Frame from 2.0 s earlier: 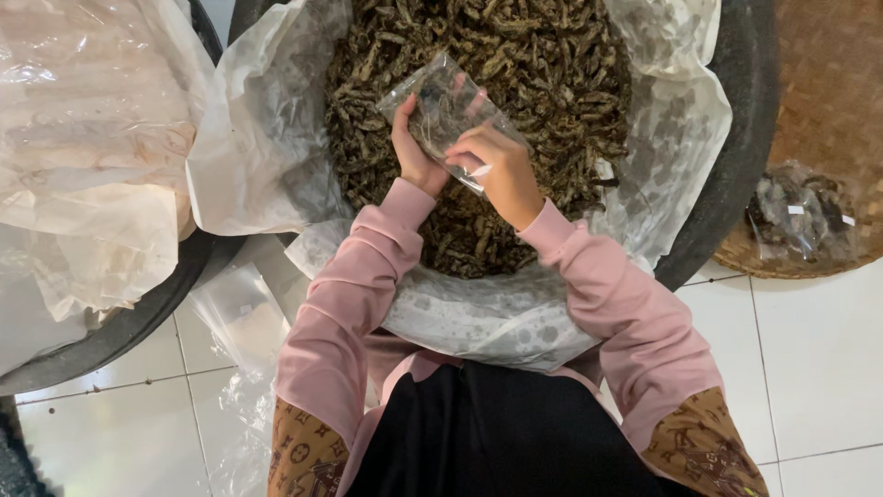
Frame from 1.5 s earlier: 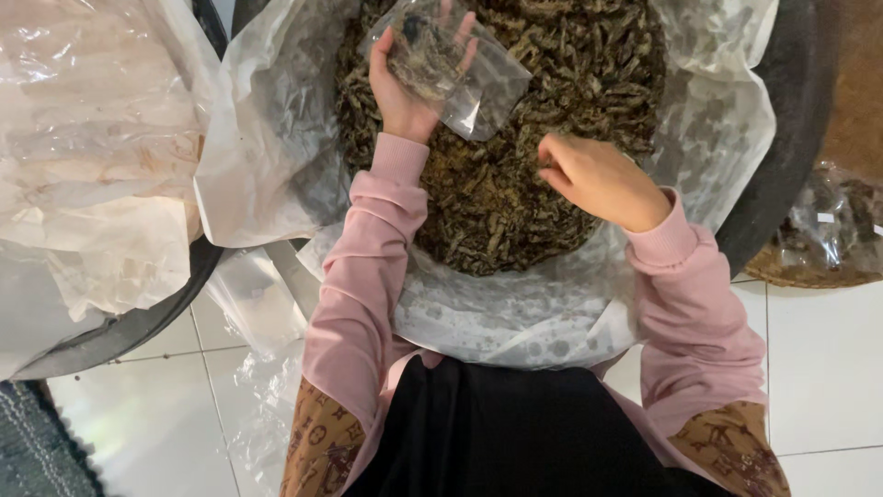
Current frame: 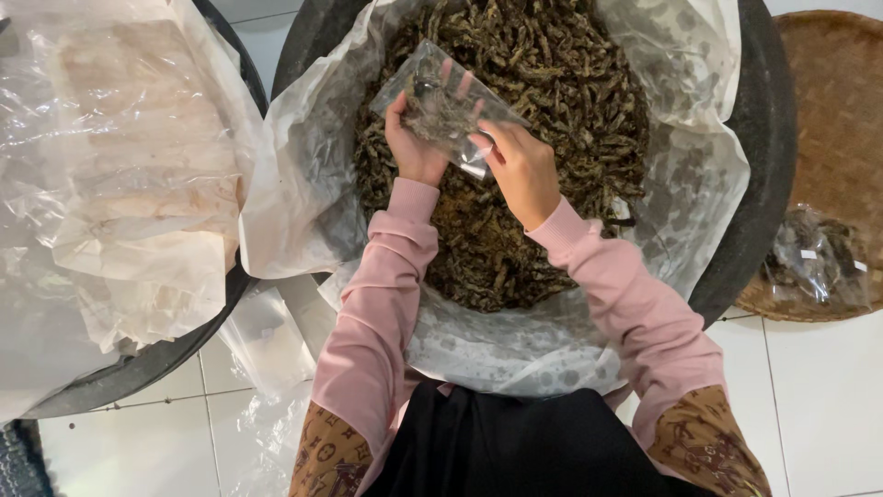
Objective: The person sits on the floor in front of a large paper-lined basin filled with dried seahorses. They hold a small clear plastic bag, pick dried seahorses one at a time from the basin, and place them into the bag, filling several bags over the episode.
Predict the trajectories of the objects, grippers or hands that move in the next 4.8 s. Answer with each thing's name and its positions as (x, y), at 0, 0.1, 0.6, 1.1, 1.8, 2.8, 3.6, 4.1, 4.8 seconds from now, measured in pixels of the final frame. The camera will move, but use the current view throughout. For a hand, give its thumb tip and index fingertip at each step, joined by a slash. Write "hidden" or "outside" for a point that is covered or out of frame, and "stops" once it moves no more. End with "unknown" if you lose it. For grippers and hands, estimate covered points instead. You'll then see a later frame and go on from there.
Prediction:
left hand: (407, 95)/(435, 62) (410, 90)/(439, 58) (416, 86)/(459, 63) (410, 98)/(442, 78) (401, 102)/(431, 86) (421, 97)/(450, 76) (423, 89)/(452, 68) (424, 89)/(452, 70) (432, 89)/(462, 80)
right hand: (483, 142)/(484, 120) (467, 127)/(474, 111) (464, 131)/(467, 120) (598, 170)/(576, 167) (569, 176)/(570, 161) (501, 125)/(513, 111) (501, 126)/(490, 109) (509, 120)/(505, 103) (501, 126)/(480, 98)

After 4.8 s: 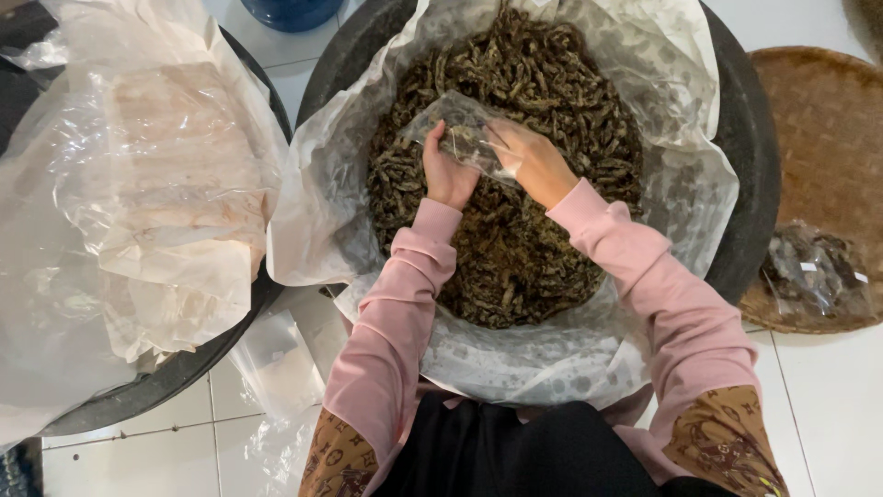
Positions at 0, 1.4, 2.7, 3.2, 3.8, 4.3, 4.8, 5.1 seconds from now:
small clear plastic bag: (461, 134) (463, 140) (468, 140) (452, 135) (453, 134) (459, 136) (504, 152) (496, 142)
small curled dried seahorse: hidden hidden hidden hidden hidden (527, 258) (556, 195) (537, 181)
left hand: (440, 120)/(467, 112) (420, 127)/(446, 112) (430, 120)/(456, 108) (414, 124)/(440, 108) (414, 120)/(444, 103) (423, 120)/(453, 103) (471, 131)/(510, 117) (460, 126)/(496, 113)
right hand: (503, 151)/(484, 126) (532, 166)/(534, 144) (519, 165)/(515, 156) (536, 316)/(546, 294) (530, 317)/(532, 302) (527, 275)/(520, 265) (540, 210)/(549, 189) (526, 190)/(537, 173)

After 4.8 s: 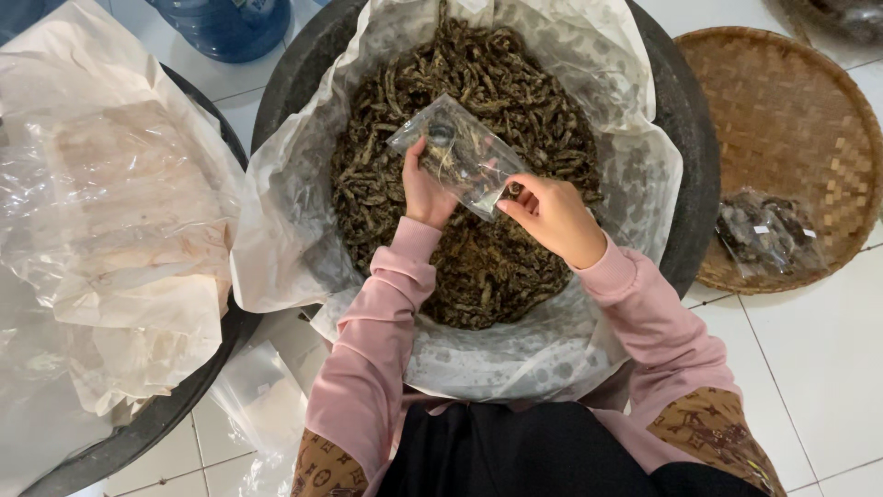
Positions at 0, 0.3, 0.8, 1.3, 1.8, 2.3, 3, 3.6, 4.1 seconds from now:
small clear plastic bag: (459, 155) (450, 146) (442, 142) (435, 138) (454, 147) (433, 153) (431, 147) (437, 143) (430, 139)
small curled dried seahorse: (513, 189) (492, 178) hidden hidden hidden hidden hidden hidden hidden
dried seahorse: hidden hidden hidden hidden hidden hidden (538, 162) (476, 149) (450, 142)
left hand: (425, 139)/(460, 121) (414, 135)/(447, 119) (405, 135)/(439, 118) (400, 138)/(435, 120) (417, 136)/(451, 125) (393, 144)/(420, 129) (387, 141)/(417, 123) (403, 143)/(431, 127) (395, 140)/(425, 119)
right hand: (499, 205)/(506, 184) (484, 188)/(491, 171) (483, 175)/(469, 159) (465, 190)/(442, 169) (498, 173)/(475, 161) (526, 203)/(524, 195) (540, 162)/(538, 160) (488, 152)/(494, 138) (470, 152)/(493, 159)

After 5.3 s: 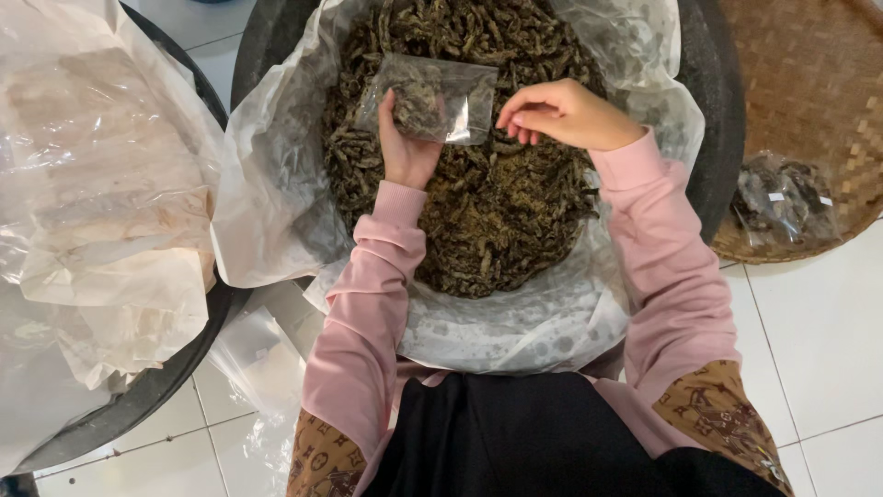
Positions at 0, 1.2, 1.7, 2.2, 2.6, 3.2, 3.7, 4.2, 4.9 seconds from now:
small clear plastic bag: (429, 99) (423, 106) (420, 107) (409, 95) (416, 92) (427, 82) (447, 103) (458, 97) (450, 92)
dried seahorse: hidden hidden hidden (495, 81) (479, 90) (457, 104) (475, 90) (464, 89) hidden
left hand: (388, 92)/(414, 82) (380, 104)/(406, 95) (377, 102)/(404, 92) (366, 97)/(391, 84) (381, 88)/(409, 74) (391, 85)/(420, 72) (411, 97)/(437, 89) (435, 96)/(453, 89) (419, 93)/(443, 87)
right hand: (517, 121)/(500, 120) (483, 161)/(496, 147) (473, 152)/(490, 151) (517, 90)/(512, 71) (487, 126)/(485, 98) (483, 123)/(479, 99) (495, 103)/(497, 82) (503, 100)/(498, 87) (489, 118)/(481, 95)

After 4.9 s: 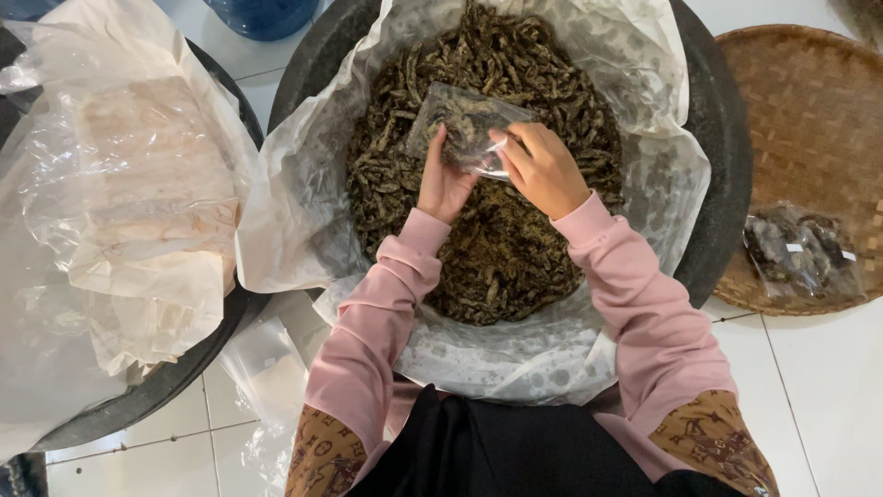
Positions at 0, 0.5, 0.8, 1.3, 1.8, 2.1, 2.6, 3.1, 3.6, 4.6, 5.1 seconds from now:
small clear plastic bag: (469, 130) (462, 124) (462, 121) (468, 133) (479, 183) (472, 183) (460, 174) (461, 174) (457, 168) (437, 130) (437, 129)
dried seahorse: hidden hidden hidden hidden hidden hidden hidden hidden (508, 252) (477, 110) (461, 125)
left hand: (441, 129)/(464, 125) (433, 125)/(458, 118) (433, 122)/(461, 114) (452, 133)/(479, 130) (455, 170)/(485, 173) (456, 172)/(475, 172) (441, 163)/(459, 162) (438, 161)/(458, 158) (435, 159)/(454, 155) (422, 136)/(441, 128) (428, 137)/(448, 131)
right hand: (503, 155)/(495, 134) (504, 156)/(501, 141) (512, 156)/(503, 141) (507, 167)/(500, 161) (582, 228)/(574, 217) (534, 268)/(522, 266) (529, 293)/(509, 286) (521, 289)/(522, 288) (507, 250)/(509, 240) (491, 118)/(505, 120) (476, 134)/(475, 122)

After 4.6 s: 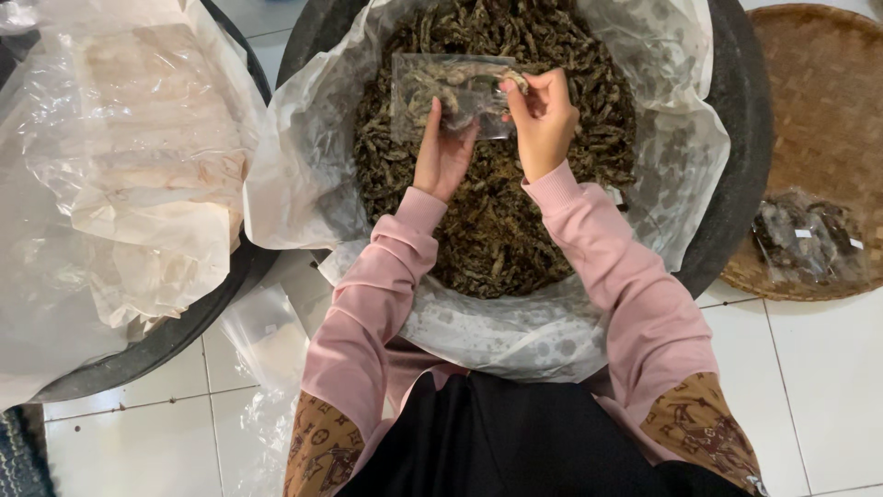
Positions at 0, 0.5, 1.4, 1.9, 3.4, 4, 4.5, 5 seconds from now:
small clear plastic bag: (450, 97) (450, 95) (446, 104) (449, 101) (513, 223) (485, 179) (478, 169) (475, 177)
dried seahorse: (494, 75) (475, 92) hidden hidden hidden hidden hidden hidden
pale-tipped dried seahorse: hidden hidden hidden hidden hidden (547, 125) (546, 159) (523, 159)
left hand: (434, 102)/(454, 95) (441, 103)/(461, 99) (434, 102)/(447, 101) (433, 101)/(446, 103) (495, 208)/(515, 214) (460, 169)/(485, 168) (448, 161)/(474, 165) (456, 164)/(480, 171)
right hand: (508, 84)/(522, 86) (490, 102)/(490, 89) (480, 129)/(476, 116) (480, 143)/(473, 127) (521, 129)/(537, 114) (554, 117)/(563, 104) (579, 185)/(582, 159) (551, 168)/(554, 151)

